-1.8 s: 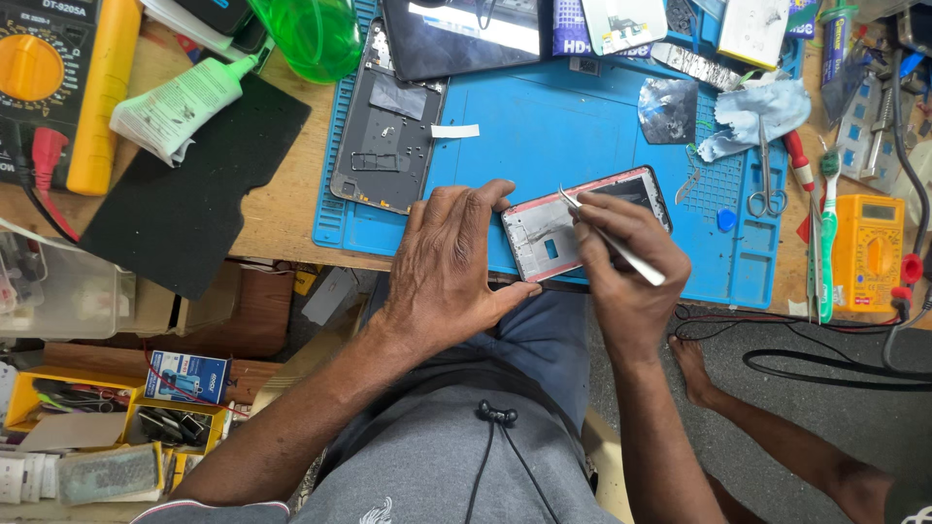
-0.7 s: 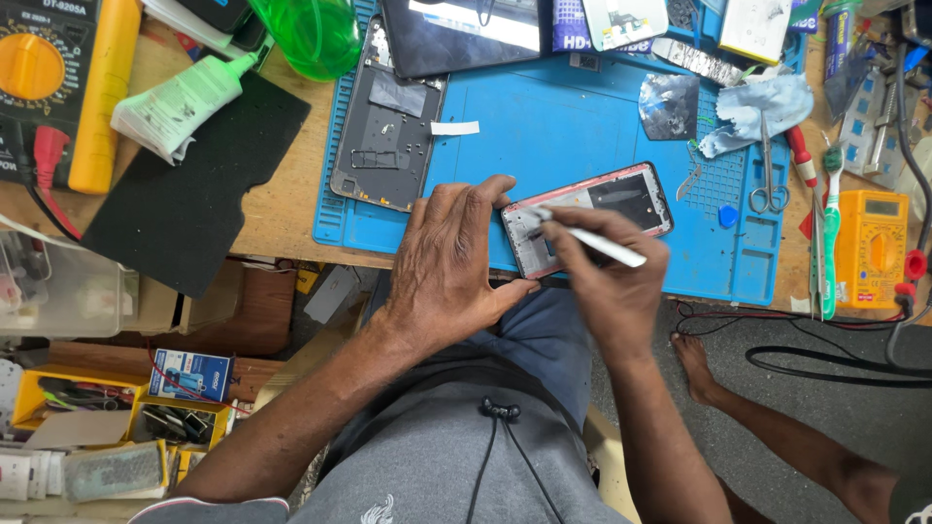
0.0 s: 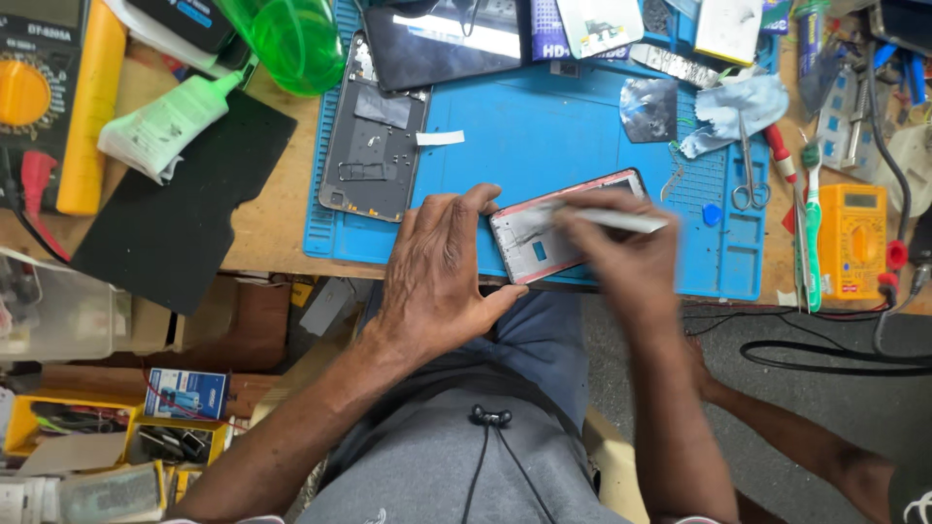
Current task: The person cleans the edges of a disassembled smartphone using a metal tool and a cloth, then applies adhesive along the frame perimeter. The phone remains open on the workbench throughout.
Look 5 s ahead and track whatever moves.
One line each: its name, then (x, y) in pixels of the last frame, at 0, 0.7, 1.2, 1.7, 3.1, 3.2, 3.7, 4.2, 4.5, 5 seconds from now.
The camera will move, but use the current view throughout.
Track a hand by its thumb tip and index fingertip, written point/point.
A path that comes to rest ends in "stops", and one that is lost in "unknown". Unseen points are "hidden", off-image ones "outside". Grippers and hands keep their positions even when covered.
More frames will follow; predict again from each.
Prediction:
smartphone frame with red edges: (565, 227) (577, 229) (578, 225) (577, 225) (581, 222) (578, 226) (616, 214) (641, 199) stops
curved metal tweezers: (604, 218) (696, 182) (708, 184) (715, 188) (708, 211) (703, 226) (705, 233) stops
left hand: (519, 295)/(494, 189) (517, 294)/(512, 203) (519, 292)/(512, 198) (515, 289)/(511, 198) (517, 284)/(517, 196) (514, 287)/(513, 199) (559, 272)/(583, 163) (622, 255)/(616, 108) (616, 257)/(613, 116) (612, 255)/(611, 114)
right hand: (571, 215)/(576, 198) (642, 177)/(649, 165) (667, 175)/(675, 166) (675, 178)/(679, 170) (675, 200)/(682, 190) (672, 203)/(678, 195) (672, 216)/(679, 206) stops

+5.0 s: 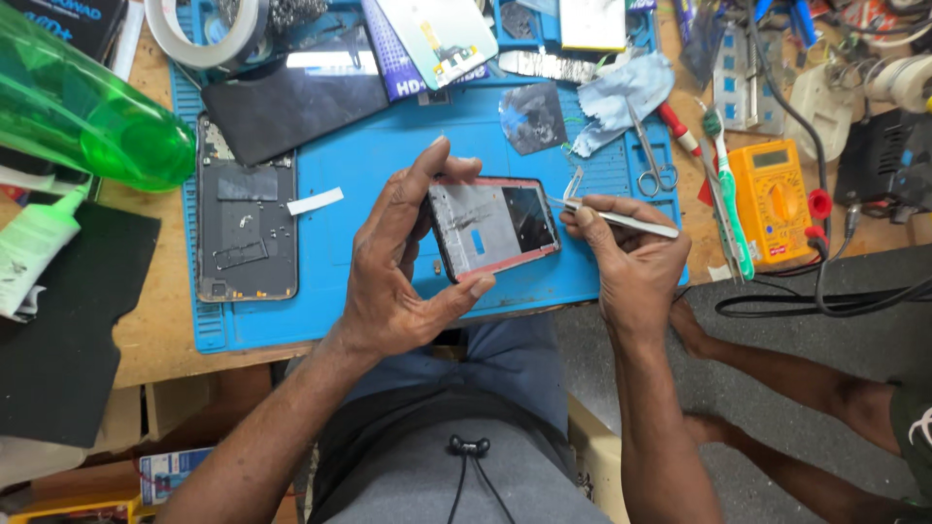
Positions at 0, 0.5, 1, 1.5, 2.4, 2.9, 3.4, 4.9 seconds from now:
smartphone frame with red edges: (498, 229) (457, 217) (435, 206) (437, 208) (439, 221) (433, 219) (436, 223) (434, 239)
curved metal tweezers: (619, 218) (593, 230) (577, 226) (571, 204) (533, 168) (523, 165) (508, 153) (548, 211)
left hand: (493, 285)/(434, 155) (397, 201)/(382, 100) (336, 152)/(366, 100) (336, 150)/(368, 107) (343, 164)/(378, 118) (336, 162)/(374, 117) (341, 164)/(382, 120) (341, 168)/(393, 131)
right hand: (580, 208)/(584, 198) (557, 232)/(560, 221) (535, 226)/(534, 213) (533, 213)/(532, 203) (500, 180)/(498, 170) (500, 181)/(498, 171) (477, 164)/(475, 158) (517, 222)/(518, 212)

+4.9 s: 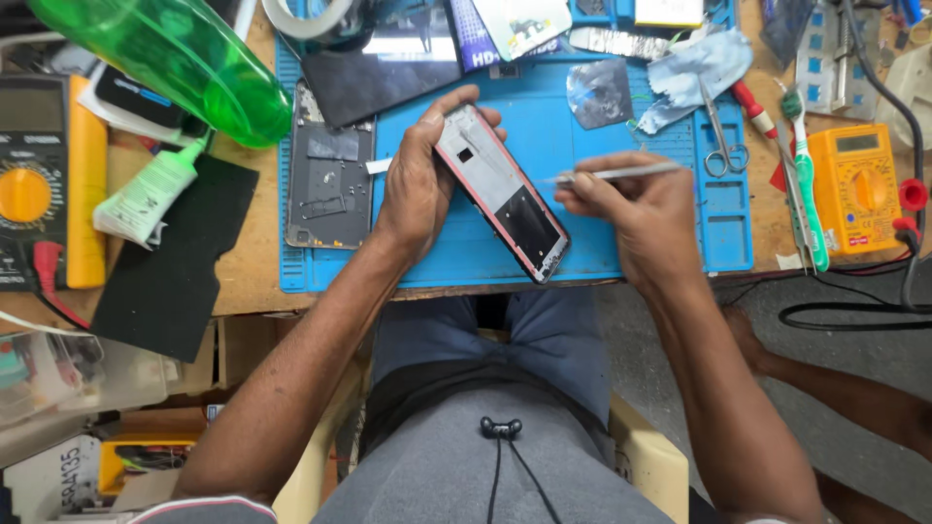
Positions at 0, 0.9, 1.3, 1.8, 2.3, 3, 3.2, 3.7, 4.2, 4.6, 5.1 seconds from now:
curved metal tweezers: (616, 173) (585, 177) (559, 188) (566, 204) (546, 131) (556, 137) (545, 91) (542, 105) (549, 111) (555, 110) (565, 106)
left hand: (428, 113)/(476, 88) (440, 79)/(491, 83) (450, 82)/(496, 91) (450, 78)/(494, 95) (452, 72)/(499, 93) (459, 66)/(504, 96) (464, 63)/(506, 90) (467, 66)/(506, 93) (470, 70)/(507, 96) (474, 65)/(508, 94) (463, 59)/(509, 98)
right hand: (584, 182)/(586, 174) (557, 187)/(567, 175) (538, 198)/(542, 181) (541, 194)/(547, 180) (530, 146)/(542, 135) (529, 140)/(535, 133) (522, 105)/(534, 95) (529, 130)/(539, 118) (530, 133)/(541, 123) (527, 105)/(537, 92) (540, 102)/(545, 93)

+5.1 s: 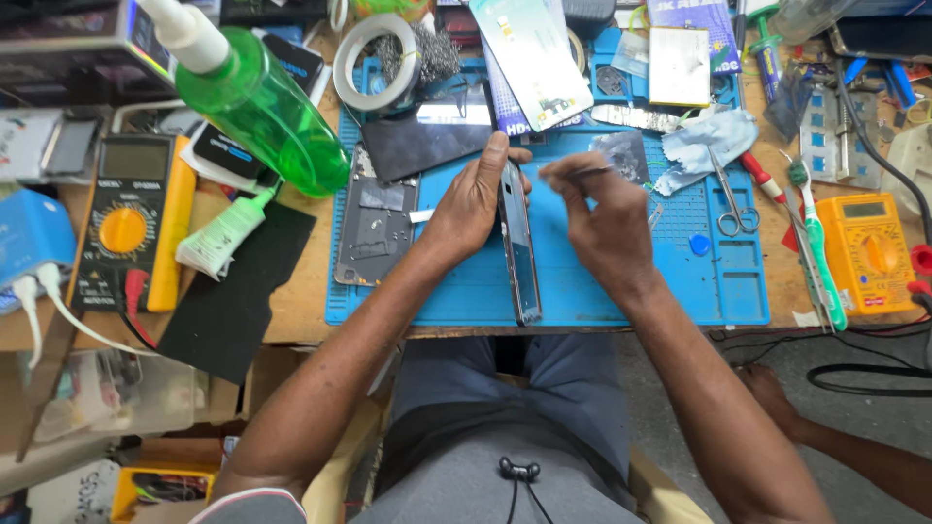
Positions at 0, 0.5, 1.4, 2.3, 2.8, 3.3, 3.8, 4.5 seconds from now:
smartphone frame with red edges: (520, 242) (520, 244) (509, 239) (504, 219) (503, 226) (514, 226) (506, 231) (495, 265)
curved metal tweezers: (575, 173) (567, 171) (567, 268) (653, 256) stops
light blue cloth: (708, 144) (708, 144) (708, 144) (731, 114) (550, 277) (521, 134) (535, 245) (559, 222)
left hand: (493, 135)/(530, 166) (497, 139)/(532, 169) (488, 149)/(523, 166) (458, 134)/(513, 129) (444, 145)/(513, 137) (449, 131)/(519, 128) (481, 128)/(525, 129) (420, 181)/(543, 172)
right hand: (556, 170)/(560, 163) (545, 177)/(551, 167) (548, 263)/(551, 253) (763, 93)/(768, 89) (551, 294)/(555, 276) (531, 140)/(535, 139) (543, 269)/(551, 268) (584, 209)/(581, 196)

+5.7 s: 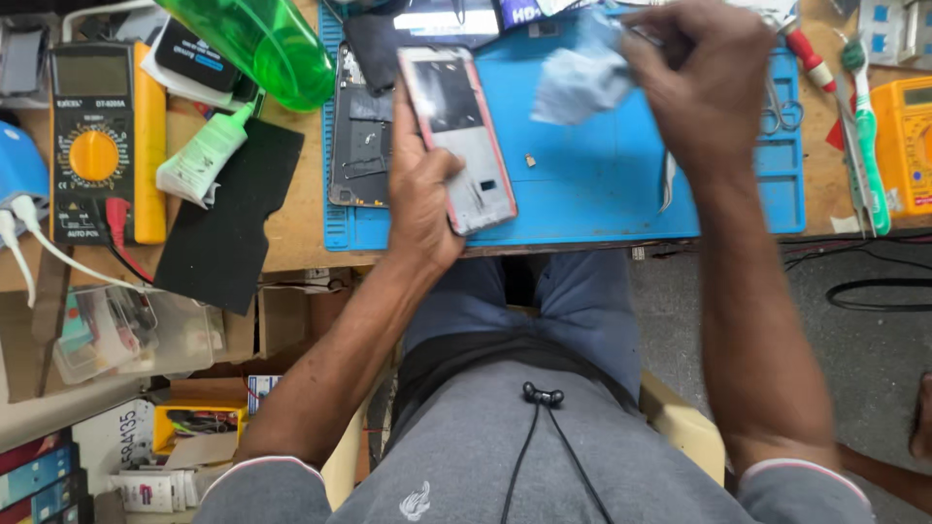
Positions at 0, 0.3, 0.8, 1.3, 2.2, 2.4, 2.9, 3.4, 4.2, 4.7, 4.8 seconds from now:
smartphone frame with red edges: (457, 138) (453, 145) (455, 136) (477, 145) (501, 158) (510, 159) stops
curved metal tweezers: (668, 175) (668, 175) (668, 175) (668, 175) (683, 128) (752, 158) (611, 248) (608, 258) (602, 270) (597, 277) (593, 277)
light blue cloth: (582, 76) (556, 166) (577, 153) (599, 140) stops
left hand: (458, 169)/(414, 67) (456, 170)/(403, 71) (456, 163)/(407, 58) (445, 121)/(456, 65) (438, 85)/(470, 50) (455, 97)/(484, 59) (462, 108)/(482, 77) (467, 117)/(484, 81) (464, 119)/(465, 71) (465, 116)/(477, 79) (464, 115)/(467, 73)
right hand: (633, 48)/(633, 28) (570, 143)/(572, 132) (544, 146)/(549, 139) outside (685, 167)/(706, 105) (658, 179)/(680, 139) (576, 244)/(581, 225) (575, 250)/(581, 229) (576, 260)/(576, 246) (573, 264)/(572, 253) (572, 265)/(571, 254)

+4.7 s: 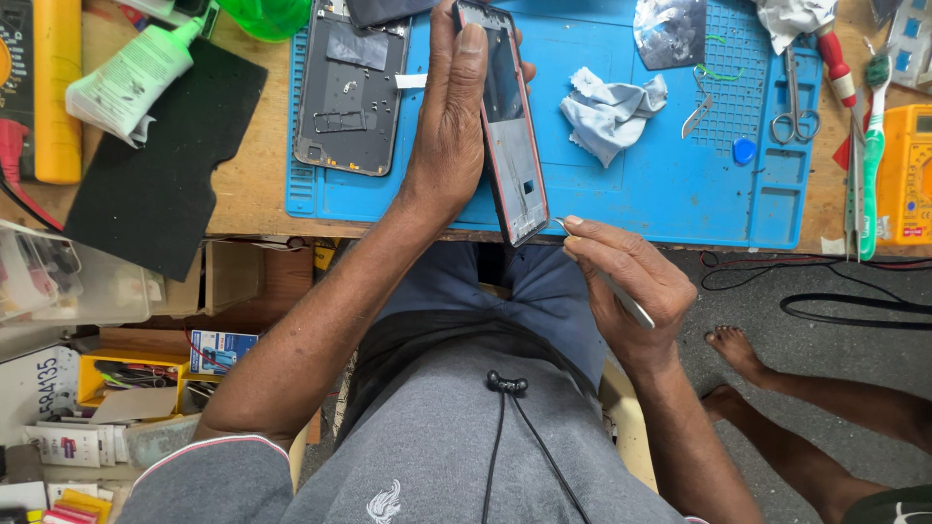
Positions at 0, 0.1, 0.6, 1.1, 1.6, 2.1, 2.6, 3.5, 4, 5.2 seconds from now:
smartphone frame with red edges: (510, 124) (509, 124) (508, 125) (504, 123) (506, 124) (502, 124) (498, 121) (504, 119) (484, 120) (461, 117)
curved metal tweezers: (613, 285) (610, 285) (603, 297) (582, 302) (579, 304) (581, 303) (590, 291) (581, 250) (580, 189) (670, 145)
left hand: (467, 57)/(483, 9) (466, 55)/outside (467, 56)/outside (471, 65)/outside (474, 60)/outside (469, 58)/outside (466, 49)/outside (478, 95)/outside (452, 107)/(468, 14) (399, 55)/outside
right hand: (567, 251)/(570, 240) (566, 251)/(569, 240) (574, 249)/(562, 237) (572, 259)/(552, 243) (570, 256)/(553, 244) (573, 257)/(552, 240) (574, 254)/(554, 241) (546, 230)/(551, 214) (558, 197)/(564, 188) (657, 143)/(683, 103)

